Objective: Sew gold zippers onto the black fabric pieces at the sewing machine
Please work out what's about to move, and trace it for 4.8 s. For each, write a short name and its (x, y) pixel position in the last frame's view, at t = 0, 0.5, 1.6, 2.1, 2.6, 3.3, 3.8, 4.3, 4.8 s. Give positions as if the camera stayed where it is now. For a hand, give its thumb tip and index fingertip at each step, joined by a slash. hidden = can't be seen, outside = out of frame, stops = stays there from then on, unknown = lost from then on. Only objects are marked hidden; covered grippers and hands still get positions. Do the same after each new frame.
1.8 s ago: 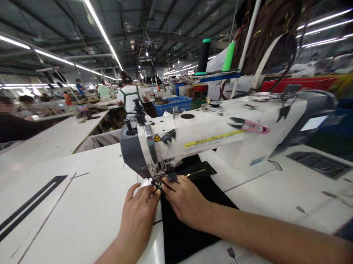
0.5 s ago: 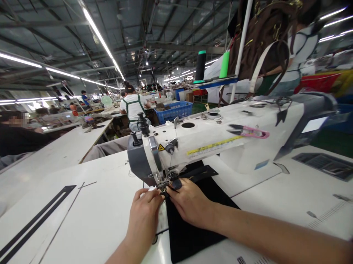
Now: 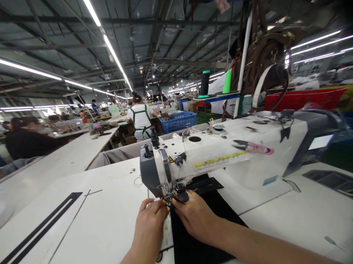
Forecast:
black fabric piece with gold zipper: (205, 219) (194, 230) (204, 257) (203, 228) (210, 250) (204, 237) (210, 239) (201, 238) (210, 255)
left hand: (164, 207)/(171, 210) outside (177, 227)/(186, 226) (168, 218)/(175, 222) (164, 259)/(175, 260) (168, 239)/(177, 231) (167, 235)/(175, 232) (165, 225)/(172, 215) (170, 225)/(176, 220)
right hand: (178, 207)/(169, 205) (227, 260)/(206, 243) (190, 214)/(203, 228) (176, 248)/(171, 254) unknown

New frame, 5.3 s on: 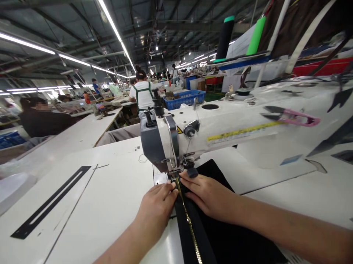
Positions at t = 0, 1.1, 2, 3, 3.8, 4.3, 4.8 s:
black fabric piece with gold zipper: (215, 226) (213, 207) (203, 194) (207, 182) (201, 186) (199, 181) (200, 180)
left hand: (176, 196)/(181, 193) (175, 208)/(183, 202) (174, 195)/(180, 191) (173, 213)/(182, 205) (177, 209)/(183, 207) (175, 198)/(180, 198) (173, 199)/(180, 198)
right hand: (189, 193)/(178, 183) (189, 213)/(179, 192) (186, 194)/(176, 180) (189, 217)/(186, 215) (183, 188)/(184, 188) (180, 180)/(182, 180) (181, 171)/(182, 176)

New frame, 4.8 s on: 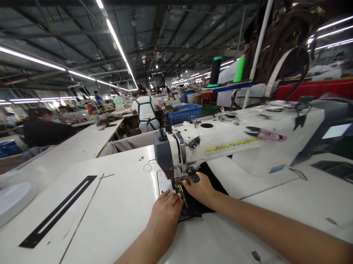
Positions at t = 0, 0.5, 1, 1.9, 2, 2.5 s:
black fabric piece with gold zipper: (202, 187) (206, 186) (205, 180) (202, 177) stops
left hand: (179, 205)/(185, 204) (181, 209)/(187, 206) (182, 197)/(184, 193) (179, 196)/(183, 197) (179, 195)/(182, 195) (178, 193)/(180, 196)
right hand: (185, 179)/(186, 184) (191, 223)/(182, 201) (188, 207)/(181, 192) (193, 188)/(182, 189) (192, 187)/(181, 188) (189, 189)/(181, 190)

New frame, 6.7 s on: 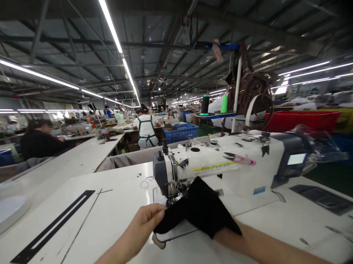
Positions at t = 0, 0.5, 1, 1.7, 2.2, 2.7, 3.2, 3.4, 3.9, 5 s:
black fabric piece with gold zipper: (200, 208) (201, 216) (206, 222) (202, 225) (204, 224) (203, 225) (202, 222) (202, 221) (200, 220) (212, 220)
left hand: (169, 216)/(172, 222) (211, 256)/(221, 249) (177, 222)/(179, 221) (171, 214)/(176, 214) (172, 213)/(176, 211) (172, 213)/(177, 211) (173, 210)/(175, 213) (172, 211)/(174, 212) (170, 207)/(173, 211) (167, 213)/(170, 208)

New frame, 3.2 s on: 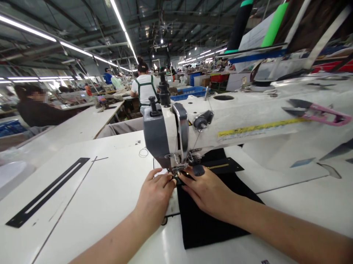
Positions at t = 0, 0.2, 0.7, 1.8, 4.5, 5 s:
black fabric piece with gold zipper: (212, 198) (212, 197) (210, 196) (226, 195) hidden hidden
left hand: (174, 184)/(177, 185) (173, 184)/(176, 184) (170, 180)/(174, 184) (166, 188)/(171, 182) outside outside
right hand: (186, 185)/(177, 177) (185, 184)/(177, 178) (185, 183)/(177, 176) (197, 194)/(197, 171) unknown

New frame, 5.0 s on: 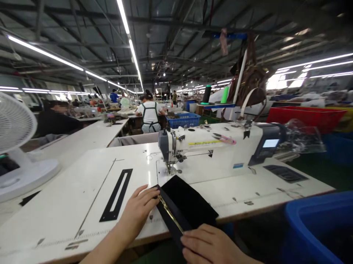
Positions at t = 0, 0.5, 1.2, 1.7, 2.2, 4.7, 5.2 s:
black fabric piece with gold zipper: (185, 207) (179, 208) (182, 214) (170, 215) (146, 233) outside hidden
left hand: (152, 203)/(161, 202) (144, 194)/(152, 186) (156, 194)/(152, 193) (141, 200)/(142, 206) (102, 231)/(107, 230) unknown
right hand: (192, 259)/(187, 258) (197, 237)/(191, 236) (199, 244)/outside (200, 237)/(202, 240) (182, 232)/(185, 221) unknown

